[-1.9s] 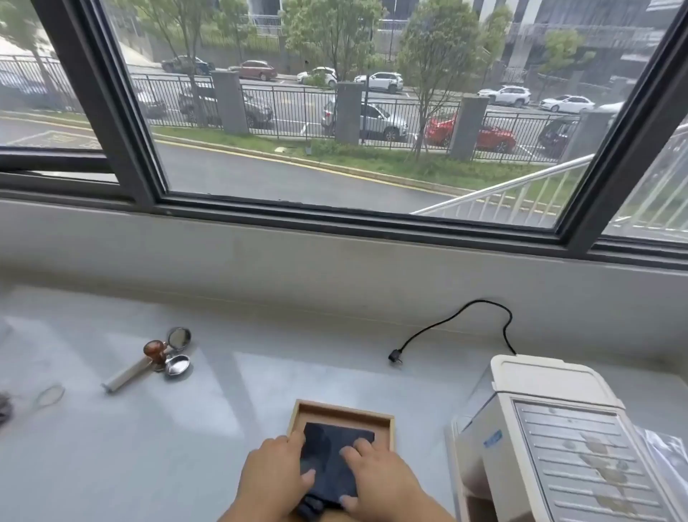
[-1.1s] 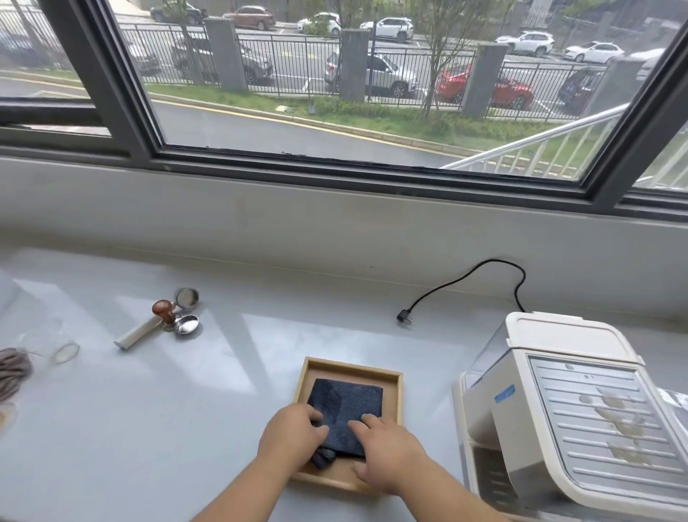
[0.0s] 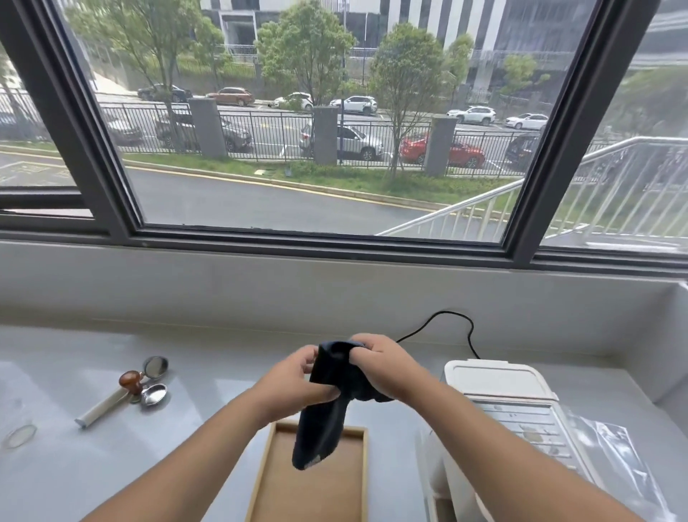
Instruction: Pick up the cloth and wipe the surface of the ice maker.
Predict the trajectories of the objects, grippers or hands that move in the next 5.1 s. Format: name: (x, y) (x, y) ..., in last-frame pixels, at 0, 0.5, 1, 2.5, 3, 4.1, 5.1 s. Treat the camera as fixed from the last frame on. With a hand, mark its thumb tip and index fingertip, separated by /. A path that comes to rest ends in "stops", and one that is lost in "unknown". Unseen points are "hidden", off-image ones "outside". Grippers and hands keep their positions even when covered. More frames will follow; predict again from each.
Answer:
dark blue cloth: (335, 387) (398, 341) (466, 331) (506, 386) (546, 452) (526, 379) (535, 488)
left hand: (333, 392)/(336, 363) (377, 333)/(365, 334) (465, 300)/(476, 310) (495, 453)/(469, 377) (483, 444)/(492, 399) (477, 400)/(479, 375) (478, 381)/(482, 359)
right hand: (354, 359)/(347, 366) (441, 330)/(426, 334) (466, 360)/(482, 327) (515, 418)/(489, 387) outside/(520, 496) (521, 397)/(503, 364) outside

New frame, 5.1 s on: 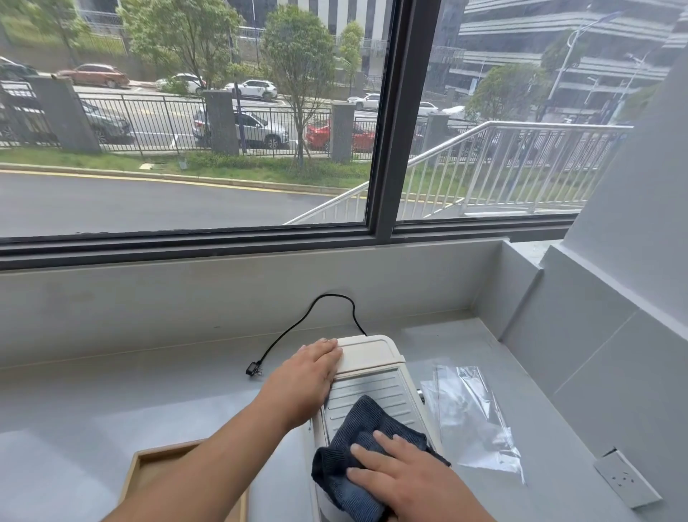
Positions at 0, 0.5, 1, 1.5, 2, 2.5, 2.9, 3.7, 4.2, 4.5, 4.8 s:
dark blue cloth: (368, 452) (387, 373) (407, 344) (426, 377) (456, 446) (388, 505) (363, 514) (303, 470) (295, 410) (296, 408) (294, 390)
left hand: (332, 361)/(338, 338) (331, 365)/(338, 342) (355, 386)/(350, 354) (354, 383)/(350, 352) (355, 383)/(350, 353) (353, 385)/(348, 356) (348, 392)/(343, 367) (320, 412)/(317, 414) (299, 413)/(302, 418) (290, 406)/(295, 402) (283, 387)/(298, 376)
right hand: (367, 491)/(361, 517) (398, 407)/(371, 372) (408, 349)/(401, 345) (430, 383)/(419, 383) (452, 459)/(444, 449) outside/(384, 490) outside/(361, 484) outside/(289, 451) (269, 450)/(271, 444) (313, 427)/(306, 400) (330, 433)/(332, 396)

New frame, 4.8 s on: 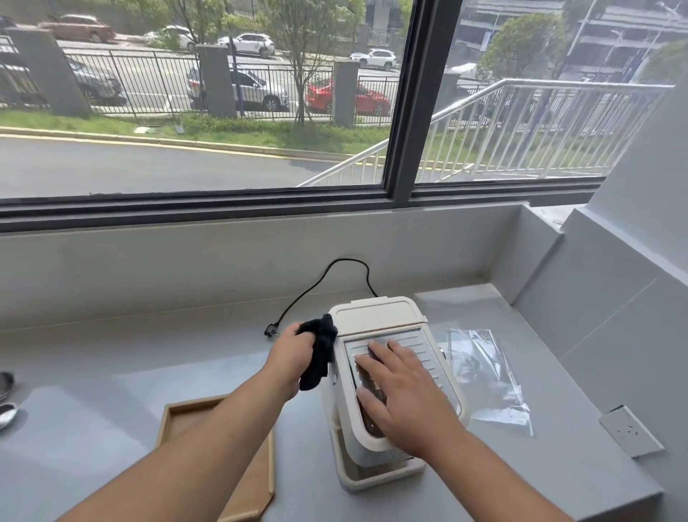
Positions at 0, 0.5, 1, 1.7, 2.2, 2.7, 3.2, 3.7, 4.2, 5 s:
dark blue cloth: (318, 349) (315, 332) (319, 390) (330, 439) (350, 474) (368, 481) (375, 481) (410, 469) (422, 470) (434, 460)
left hand: (309, 346)/(322, 336) (316, 332)/(324, 317) (312, 393)/(322, 381) (325, 456)/(336, 446) (349, 489)/(353, 484) (377, 500)/(384, 506) (390, 512)/(387, 513) (456, 508)/(441, 496) (440, 401)/(427, 371) (436, 399)/(422, 367)
right hand: (360, 386)/(358, 353) (361, 388)/(357, 353) (358, 391)/(357, 353) (359, 389)/(357, 352) (384, 395)/(377, 380) (382, 507)/(380, 519) (389, 500)/(374, 497) (412, 501)/(398, 489) (455, 476)/(445, 460) (440, 429)/(428, 422)

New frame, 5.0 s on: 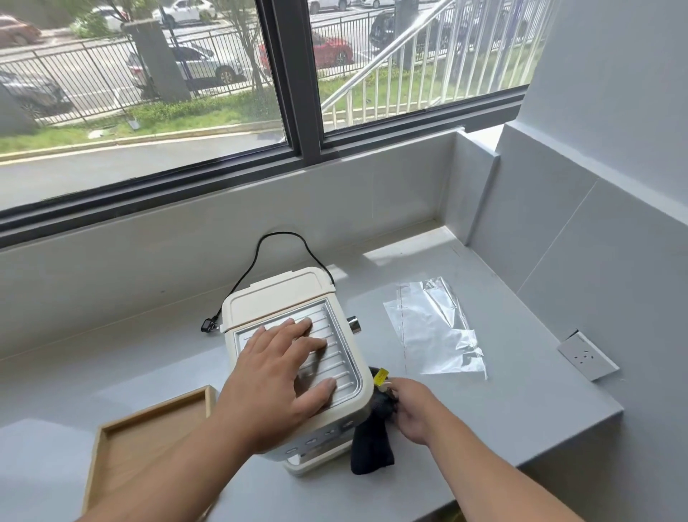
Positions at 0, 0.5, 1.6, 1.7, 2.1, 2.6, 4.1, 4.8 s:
dark blue cloth: (374, 428) (373, 407) (346, 298) (348, 297) (352, 301) (345, 294) (302, 334) (301, 329)
left hand: (331, 379)/(323, 343) (333, 369)/(323, 345) (334, 370)/(323, 345) (335, 369)/(324, 344) (334, 370)/(322, 345) (334, 369)/(321, 346) (270, 331)/(277, 315) (279, 339)/(261, 338)
right hand: (378, 395)/(367, 390) (370, 361)/(363, 371) (345, 284)/(324, 280) (352, 296)/(333, 278) (353, 309)/(344, 289) (351, 311)/(347, 308) (275, 392)/(258, 406) (320, 345)/(301, 349)

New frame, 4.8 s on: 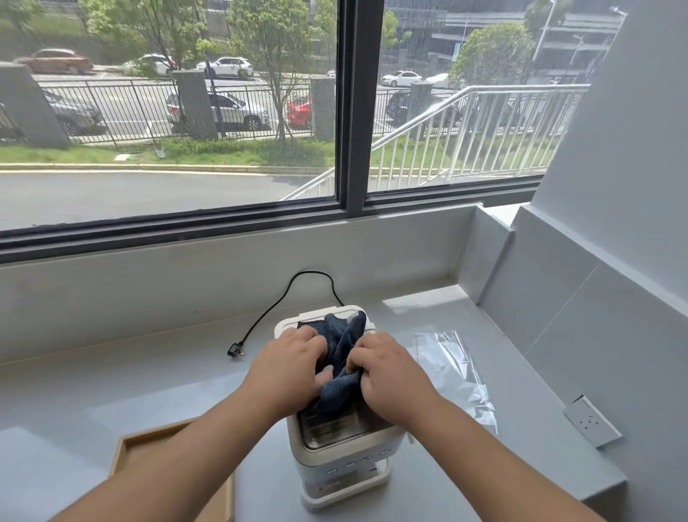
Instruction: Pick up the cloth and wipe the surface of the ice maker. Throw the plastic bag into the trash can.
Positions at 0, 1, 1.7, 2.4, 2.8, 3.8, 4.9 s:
dark blue cloth: (337, 361) (313, 352) stops
clear plastic bag: (454, 377) (454, 377) (454, 377) (454, 377) (454, 377) (506, 374) outside
left hand: (331, 364)/(315, 362) (399, 371)/(395, 324) (483, 376)/(477, 337) (472, 379)/(473, 350) (468, 381)/(469, 354) (482, 356)/(478, 359) (621, 513)/(625, 509)
right hand: (371, 373)/(352, 375) (403, 373)/(424, 331) (493, 376)/(506, 345) (481, 387)/(501, 381) (473, 396)/(492, 395) (550, 383)/(546, 381) (631, 521)/(627, 504)

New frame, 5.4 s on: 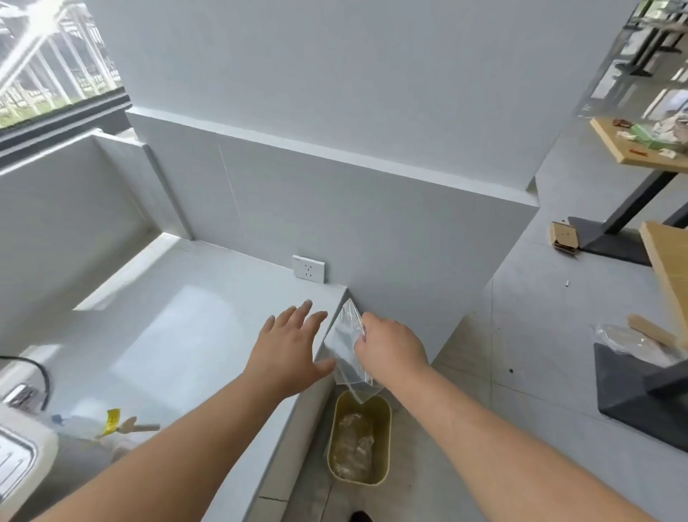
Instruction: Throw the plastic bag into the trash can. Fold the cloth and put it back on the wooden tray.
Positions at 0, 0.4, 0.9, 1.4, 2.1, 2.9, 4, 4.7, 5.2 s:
clear plastic bag: (350, 351) (358, 359) (362, 389) (359, 413) (352, 432) (352, 432) hidden hidden hidden
left hand: (335, 357)/(323, 309) (327, 361)/(315, 327) (319, 364)/(317, 338) (319, 364)/(317, 337) (322, 364)/(318, 336) (244, 301)/(223, 263) outside outside outside
right hand: (364, 332)/(366, 331) (371, 346)/(374, 347) (365, 378)/(368, 374) (362, 406)/(369, 397) (346, 384)/(359, 368) (264, 290)/(282, 257) outside outside outside

